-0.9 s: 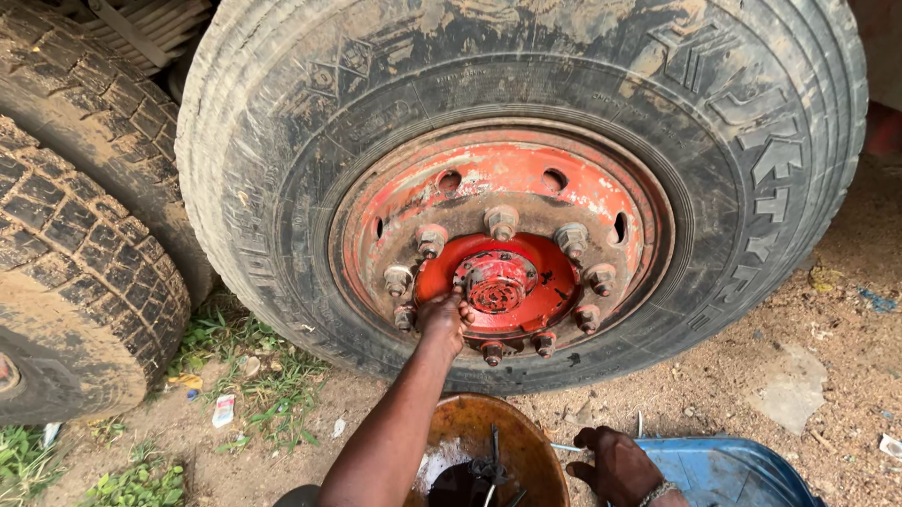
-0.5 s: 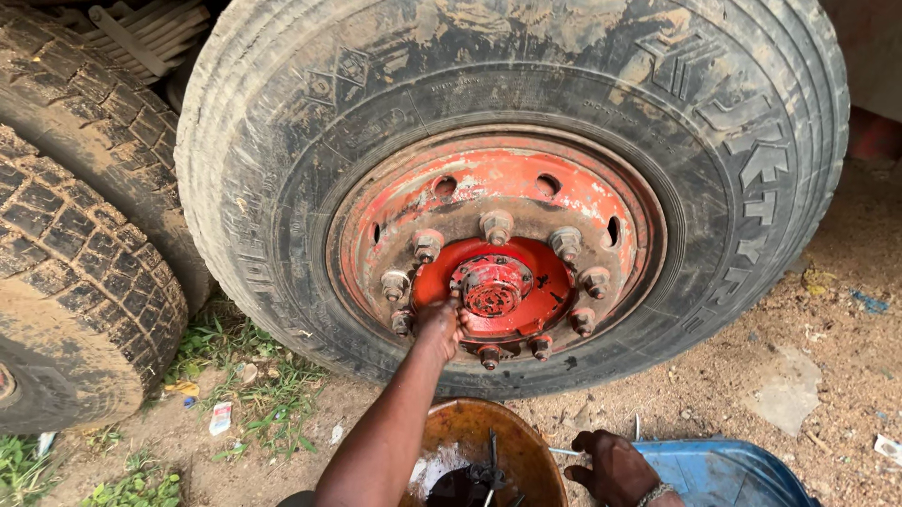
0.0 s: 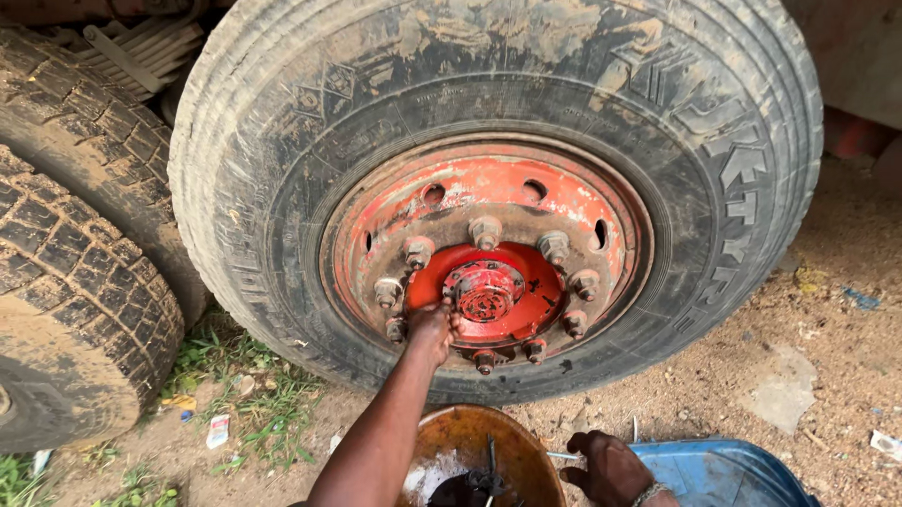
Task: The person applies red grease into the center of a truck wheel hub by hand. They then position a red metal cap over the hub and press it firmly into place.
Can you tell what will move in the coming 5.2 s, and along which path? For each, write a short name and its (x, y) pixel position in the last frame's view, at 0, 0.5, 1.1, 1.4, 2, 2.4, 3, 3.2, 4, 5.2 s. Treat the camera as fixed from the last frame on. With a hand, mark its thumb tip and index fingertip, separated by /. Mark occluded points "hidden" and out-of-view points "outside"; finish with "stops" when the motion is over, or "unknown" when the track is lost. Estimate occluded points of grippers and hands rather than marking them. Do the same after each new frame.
left hand: (446, 301)/(451, 305) (452, 303)/(449, 317) (458, 283)/(456, 291) (457, 281)/(458, 288) (459, 286)/(462, 285) (452, 287)/(453, 288) (450, 288)/(449, 285) (449, 286)/(451, 285) (438, 260)/(433, 250) (428, 202)/(426, 186)
right hand: (567, 475)/(572, 446) (570, 480)/(576, 448) (581, 487)/(587, 454) (575, 481)/(578, 448) (576, 491)/(581, 460) (572, 484)/(576, 451) (573, 488)/(577, 454) (573, 490)/(577, 456) (560, 449)/(564, 422) (481, 268)/(488, 276)

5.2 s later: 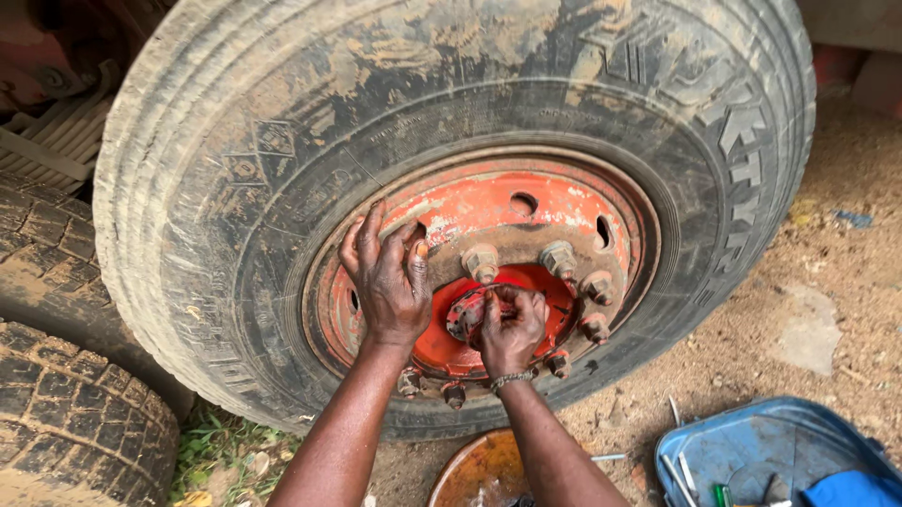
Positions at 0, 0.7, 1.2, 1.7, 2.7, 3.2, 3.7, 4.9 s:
left hand: (419, 245)/(412, 226) (452, 260)/(440, 243) (450, 259)/(438, 243) (442, 258)/(438, 244) (433, 259)/(428, 247) stops
right hand: (491, 292)/(501, 297) (489, 295)/(501, 297) (497, 294)/(507, 299) (527, 304)/(524, 313) (521, 300)/(517, 308) (514, 327)/(515, 337) (509, 329)/(511, 342) (493, 351)/(493, 352)

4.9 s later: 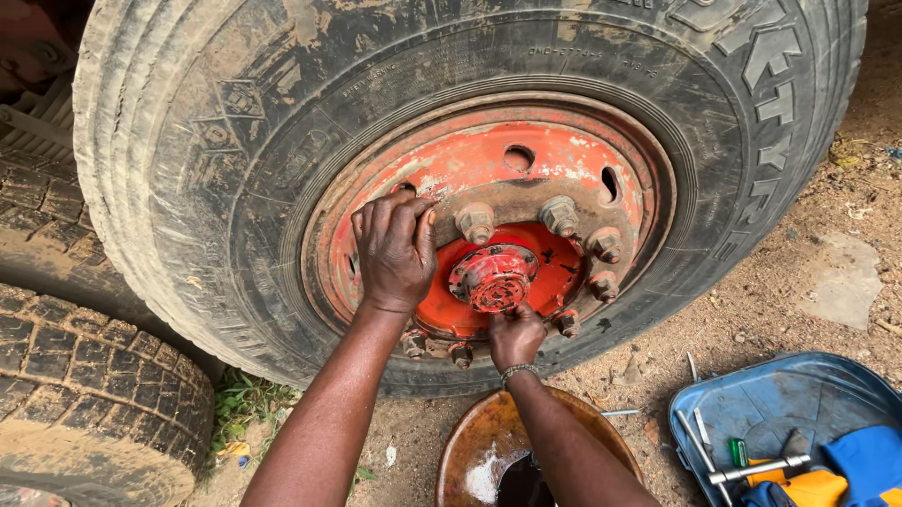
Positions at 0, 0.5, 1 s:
right hand: (502, 315)/(502, 316) (480, 317)/(490, 318) (460, 302)/(467, 304)

